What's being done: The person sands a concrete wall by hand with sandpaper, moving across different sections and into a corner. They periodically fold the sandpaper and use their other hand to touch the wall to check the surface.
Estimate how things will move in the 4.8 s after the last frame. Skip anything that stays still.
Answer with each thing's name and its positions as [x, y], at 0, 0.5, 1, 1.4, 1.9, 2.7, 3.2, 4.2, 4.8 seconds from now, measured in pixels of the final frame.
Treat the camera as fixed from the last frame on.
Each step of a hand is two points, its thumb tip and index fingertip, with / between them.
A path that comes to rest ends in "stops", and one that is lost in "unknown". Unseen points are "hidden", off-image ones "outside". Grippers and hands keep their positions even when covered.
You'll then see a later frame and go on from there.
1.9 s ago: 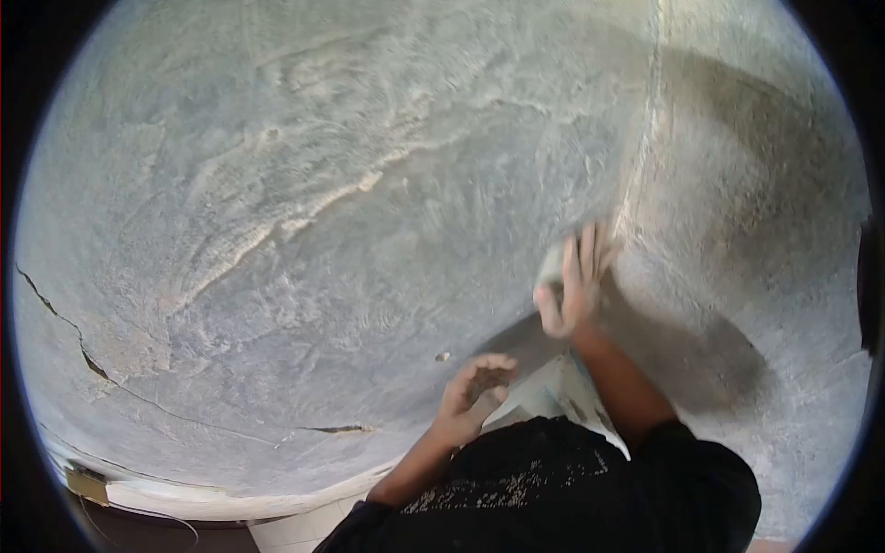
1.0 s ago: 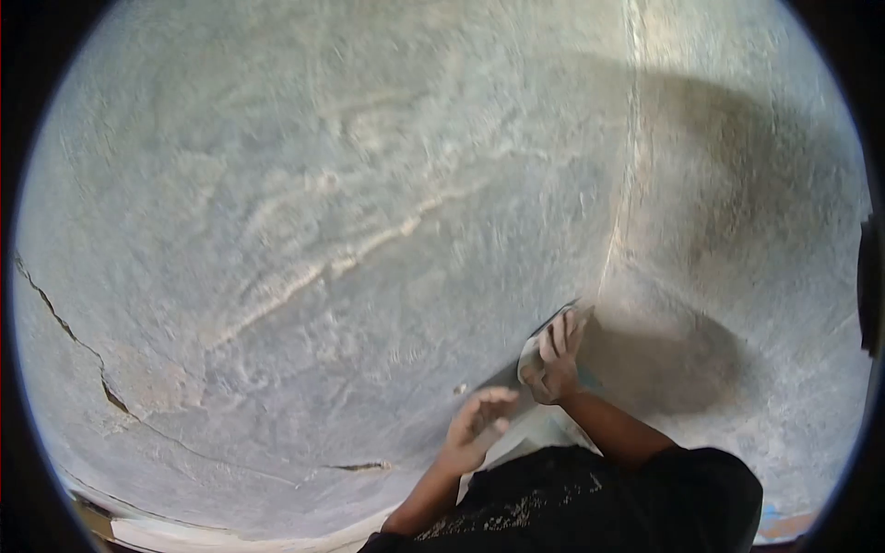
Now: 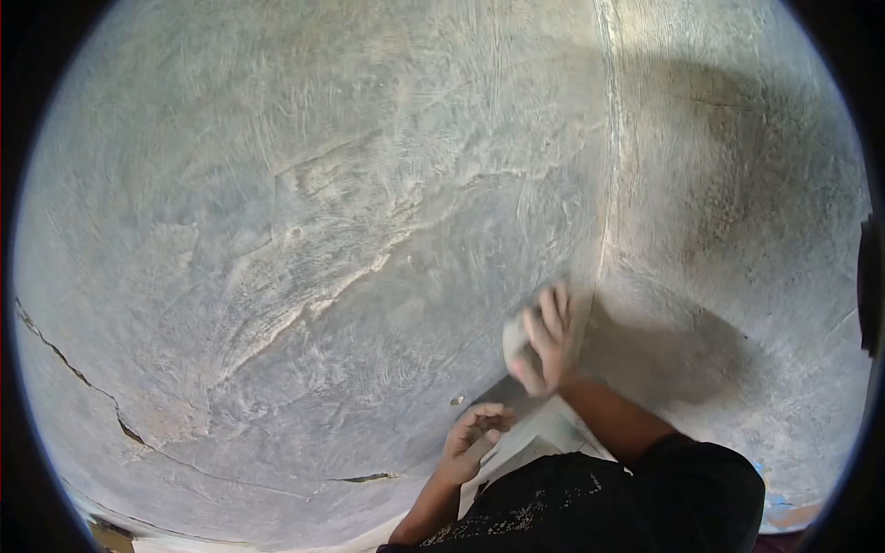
folded sandpaper sheet: [539, 329] [550, 287] [548, 289] [545, 333] [545, 308] [547, 353] [545, 251] [392, 268] [493, 98]
left hand: [498, 435]/[502, 408] [515, 428]/[520, 402] [517, 425]/[520, 400] [508, 429]/[511, 405] [505, 424]/[510, 402] [500, 440]/[499, 406] [494, 461]/[501, 433] [300, 399]/[241, 333] [324, 405]/[259, 338]
right hand: [514, 355]/[524, 308] [527, 321]/[540, 263] [528, 325]/[533, 276] [525, 355]/[535, 310] [526, 340]/[537, 288] [526, 384]/[538, 335] [479, 335]/[524, 231] [436, 289]/[389, 202] [454, 197]/[421, 103]

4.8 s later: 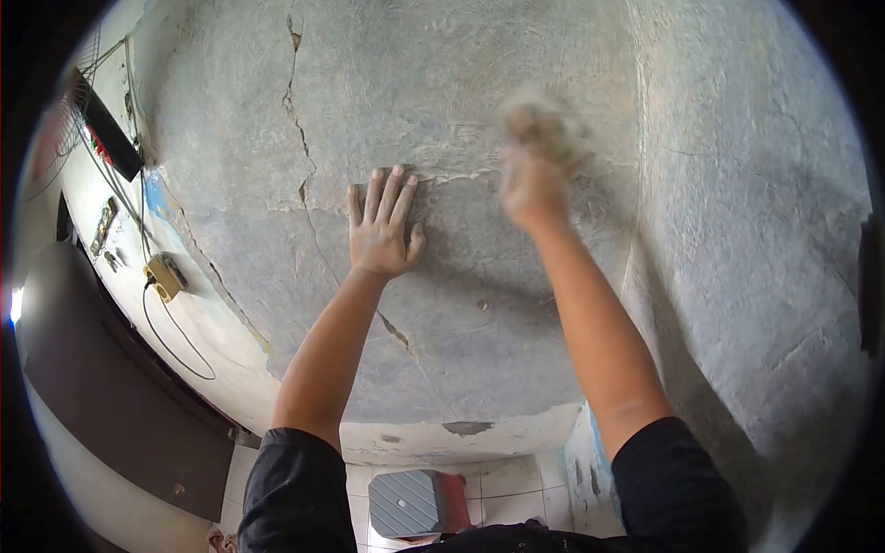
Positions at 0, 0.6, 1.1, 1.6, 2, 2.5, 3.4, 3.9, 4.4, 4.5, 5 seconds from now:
folded sandpaper sheet: [534, 124] [449, 416] outside outside [506, 517] [560, 494] [605, 452] [600, 437] [606, 445] [594, 444] [598, 442]
left hand: [415, 230]/[411, 180] [421, 421]/[429, 402] outside/[426, 551] [436, 547]/[441, 536] [491, 507]/[505, 506] [548, 483]/[554, 483] [607, 472]/[605, 447] [614, 447]/[601, 432] [612, 449]/[605, 437] stops
right hand: [509, 157]/[505, 119] [476, 414]/[460, 401] outside/[446, 551] [443, 543]/[432, 549] [503, 512]/[518, 508] [560, 498]/[573, 490] [598, 490]/[602, 479] [590, 493]/[617, 465] [595, 476]/[620, 451] [594, 475]/[618, 451] [598, 471]/[612, 454]

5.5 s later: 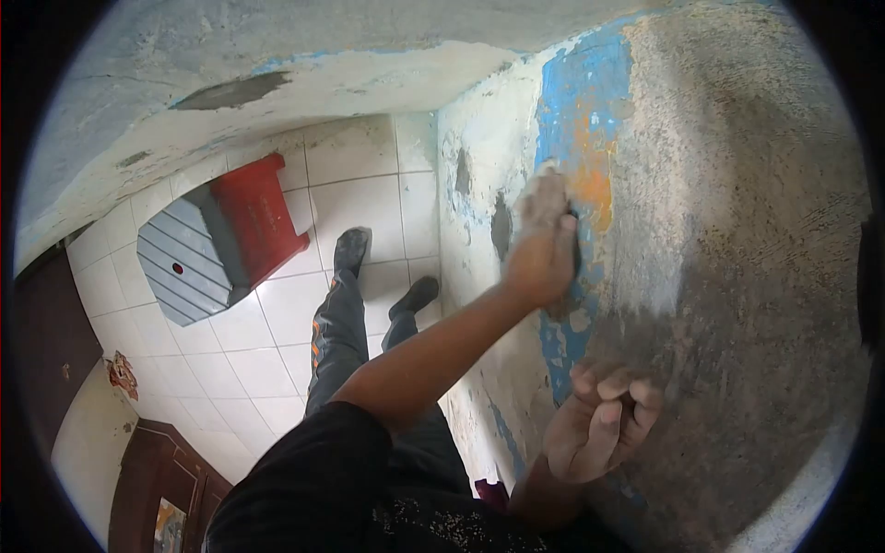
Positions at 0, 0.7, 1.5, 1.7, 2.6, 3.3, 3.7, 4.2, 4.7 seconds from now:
folded sandpaper sheet: [546, 203] [584, 238] [578, 195] [585, 258] [593, 245] [572, 196] [602, 224] [603, 213] [561, 180]
left hand: [588, 255]/[591, 207] [599, 286]/[615, 231] [612, 248]/[601, 188] [610, 302]/[608, 247] [626, 267]/[614, 212] [619, 242]/[600, 185] [616, 274]/[614, 208] [605, 278]/[606, 217] [593, 246]/[596, 198]
right hand: [609, 415]/[641, 383] [592, 408]/[617, 365] [599, 425]/[614, 374] [603, 428]/[618, 375] [583, 445]/[592, 387] [572, 418]/[594, 354] [583, 339]/[622, 260] [584, 333]/[636, 261] [570, 343]/[621, 267]

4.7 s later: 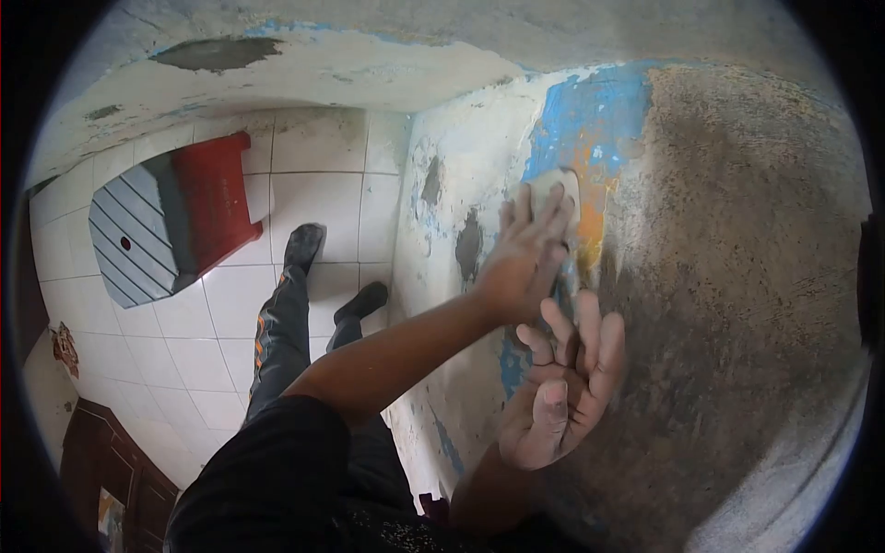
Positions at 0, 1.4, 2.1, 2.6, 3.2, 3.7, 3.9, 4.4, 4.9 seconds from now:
folded sandpaper sheet: [549, 207] [581, 220] [560, 220] [592, 197] [582, 184] [582, 248] [580, 213] [576, 217] [567, 252]
left hand: [572, 279]/[582, 231] [585, 265]/[596, 210] [584, 270]/[589, 212] [606, 254]/[609, 188] [603, 257]/[608, 193] [596, 292]/[605, 234] [597, 278]/[605, 217] [591, 292]/[595, 223] [574, 304]/[584, 238]
right hand: [564, 387]/[616, 310] [560, 407]/[613, 321] [556, 407]/[601, 315] [545, 411]/[586, 317] [537, 403]/[576, 315] [564, 411]/[605, 320] [556, 407]/[598, 318] [587, 367]/[629, 299] [604, 376]/[643, 304]

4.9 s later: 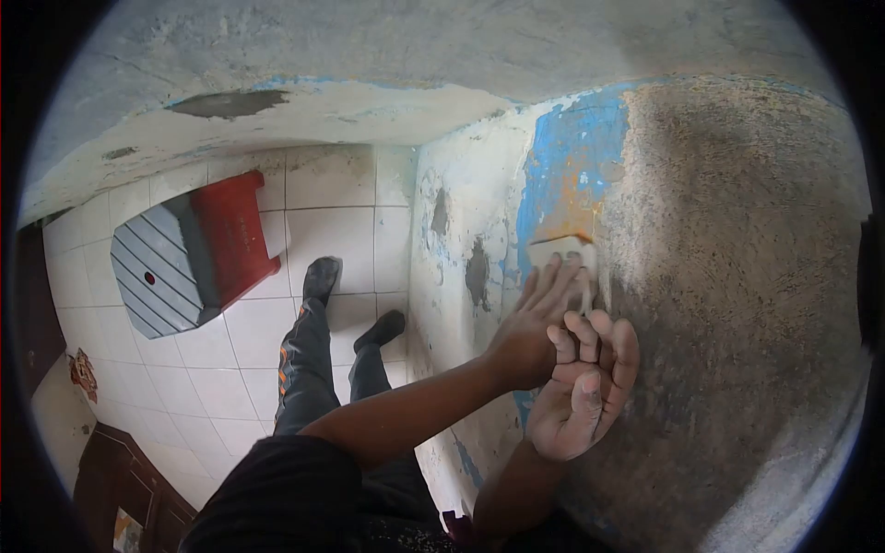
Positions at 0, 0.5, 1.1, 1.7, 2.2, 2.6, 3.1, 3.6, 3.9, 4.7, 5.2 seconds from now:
folded sandpaper sheet: [563, 274] [576, 267] [586, 273] [551, 247] [573, 297] [541, 260] [566, 273] [577, 292] [572, 292] [563, 268] [543, 254]
left hand: [573, 321]/[577, 259] [581, 319]/[590, 254] [580, 316]/[592, 261] [563, 298]/[571, 248] [566, 329]/[582, 282] [564, 316]/[571, 267] [575, 330]/[585, 280] [580, 334]/[590, 285] [575, 336]/[586, 285] [573, 321]/[573, 266] [567, 316]/[576, 270]
right hand: [592, 383]/[626, 317] [599, 393]/[635, 323] [608, 390]/[637, 319] [600, 378]/[621, 316] [628, 422]/[654, 351] [610, 401]/[631, 331] [627, 419]/[656, 344] [633, 409]/[655, 336] [634, 407]/[653, 337] [642, 417]/[665, 343] [646, 398]/[664, 330]

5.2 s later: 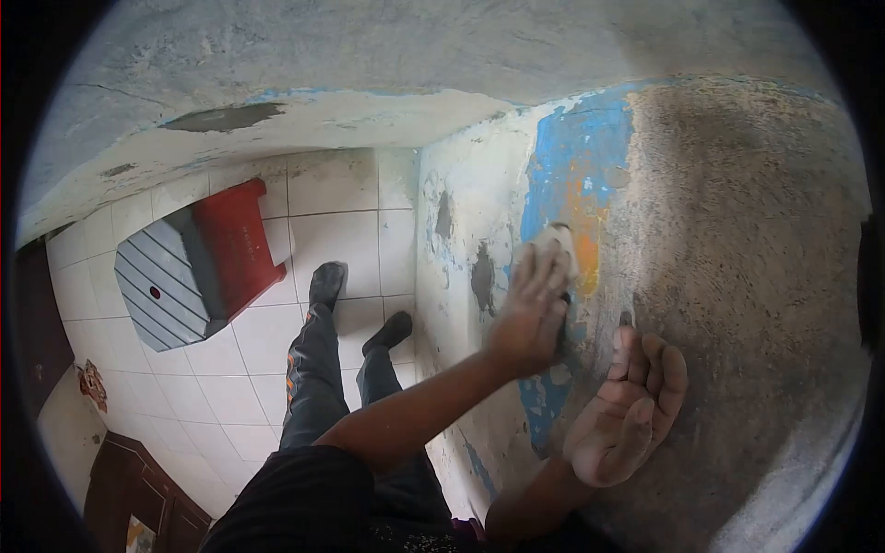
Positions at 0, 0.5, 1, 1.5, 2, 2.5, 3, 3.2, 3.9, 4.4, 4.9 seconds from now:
folded sandpaper sheet: [548, 261] [576, 290] [589, 301] hidden hidden hidden hidden hidden hidden hidden hidden
left hand: [573, 324]/[582, 277] [578, 342]/[587, 296] [586, 348]/[598, 297] unknown
right hand: [650, 414]/[670, 344] [628, 414]/[659, 344] [651, 469]/[676, 386] unknown

